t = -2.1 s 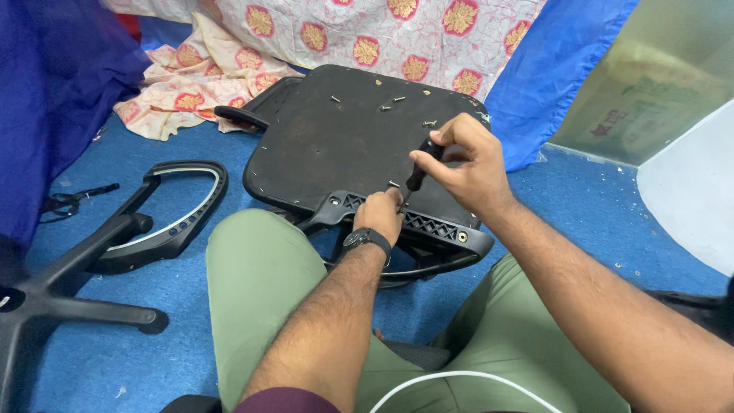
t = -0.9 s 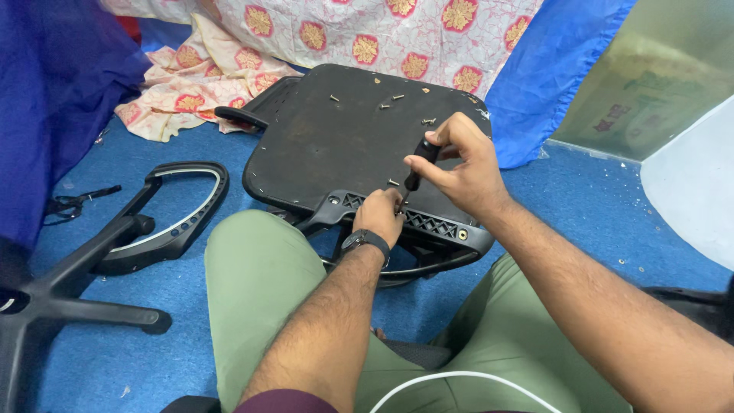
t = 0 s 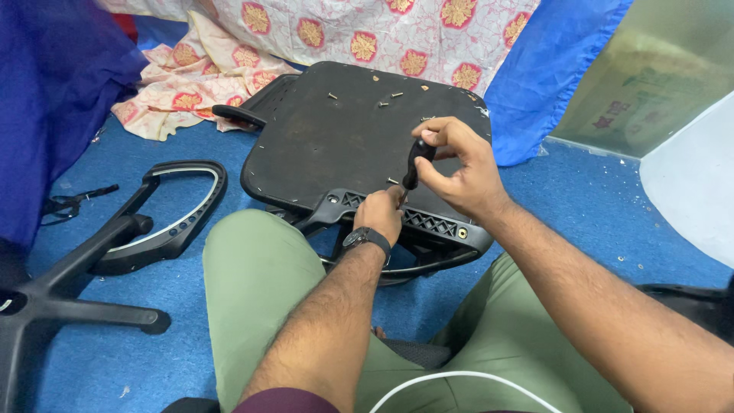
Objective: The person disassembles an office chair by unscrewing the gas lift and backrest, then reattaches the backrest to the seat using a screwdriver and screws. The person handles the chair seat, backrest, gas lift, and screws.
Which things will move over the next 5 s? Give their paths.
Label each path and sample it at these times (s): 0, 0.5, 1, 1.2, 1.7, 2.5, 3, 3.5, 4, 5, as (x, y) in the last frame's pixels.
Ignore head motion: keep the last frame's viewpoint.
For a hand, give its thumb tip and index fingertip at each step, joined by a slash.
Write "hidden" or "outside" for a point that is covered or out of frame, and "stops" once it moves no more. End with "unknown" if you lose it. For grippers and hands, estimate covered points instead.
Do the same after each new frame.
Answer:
black-handled screwdriver: (414, 170) (416, 168) (420, 161) (419, 155) (408, 151) (412, 151) (426, 159) (414, 160) stops
left hand: (401, 211)/(403, 196) (399, 213)/(397, 199) (433, 170)/(409, 145) (439, 157)/(422, 125) (449, 146)/(422, 137) (440, 146)/(421, 129) (450, 158)/(435, 140) (445, 157)/(426, 143) (437, 157)/(428, 140) (433, 164)/(428, 138)
right hand: (415, 162)/(432, 145) (422, 161)/(434, 145) (446, 156)/(432, 135) (463, 169)/(447, 130) (427, 250)/(423, 211) (430, 245)/(422, 216) (429, 244)/(421, 216) (431, 245)/(422, 221) (409, 225)/(419, 215) (400, 223)/(403, 216)

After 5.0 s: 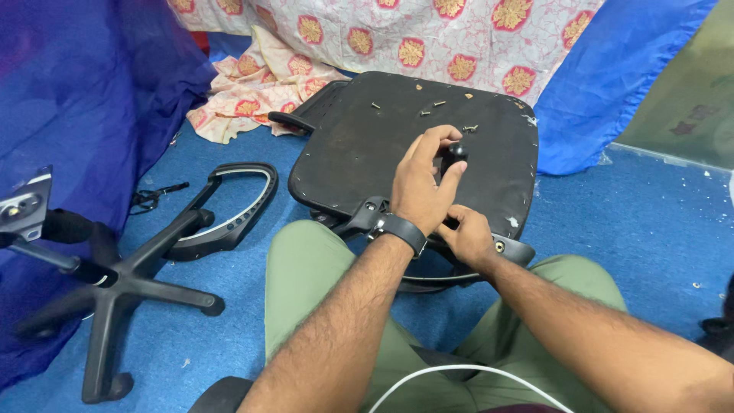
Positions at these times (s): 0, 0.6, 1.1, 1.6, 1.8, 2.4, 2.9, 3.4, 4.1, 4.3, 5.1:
left hand: (462, 169)/(457, 142) (478, 172)/(464, 157) (471, 164)/(459, 148) (468, 166)/(462, 146) (462, 164)/(459, 142) (456, 159)/(462, 139) (458, 156)/(452, 140) (473, 161)/(461, 147) (466, 156)/(464, 133) (466, 160)/(457, 139) (460, 158)/(441, 128)
right hand: (434, 226)/(438, 219) (446, 201)/(449, 188) (445, 189)/(450, 170) (441, 183)/(453, 157) (444, 184)/(446, 158) (447, 173)/(456, 133) (446, 176)/(455, 133) (441, 179)/(454, 144) (447, 166)/(466, 138) (446, 171)/(459, 127) (448, 170)/(451, 133)

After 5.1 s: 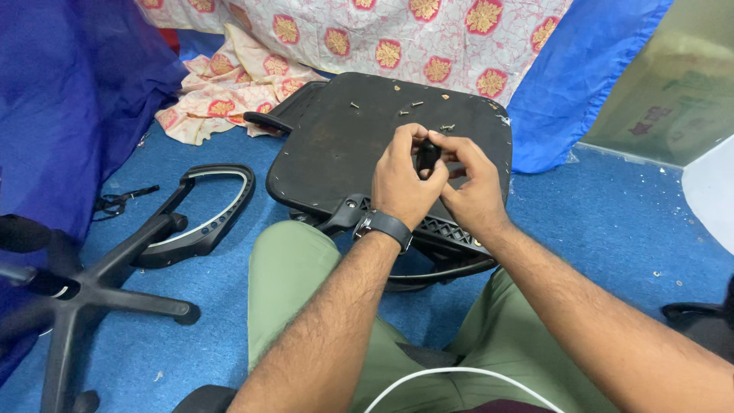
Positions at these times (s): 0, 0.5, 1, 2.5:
right hand: (429, 173)/(432, 137) (430, 169)/(437, 142) (424, 170)/(439, 144) (427, 173)/(440, 150)

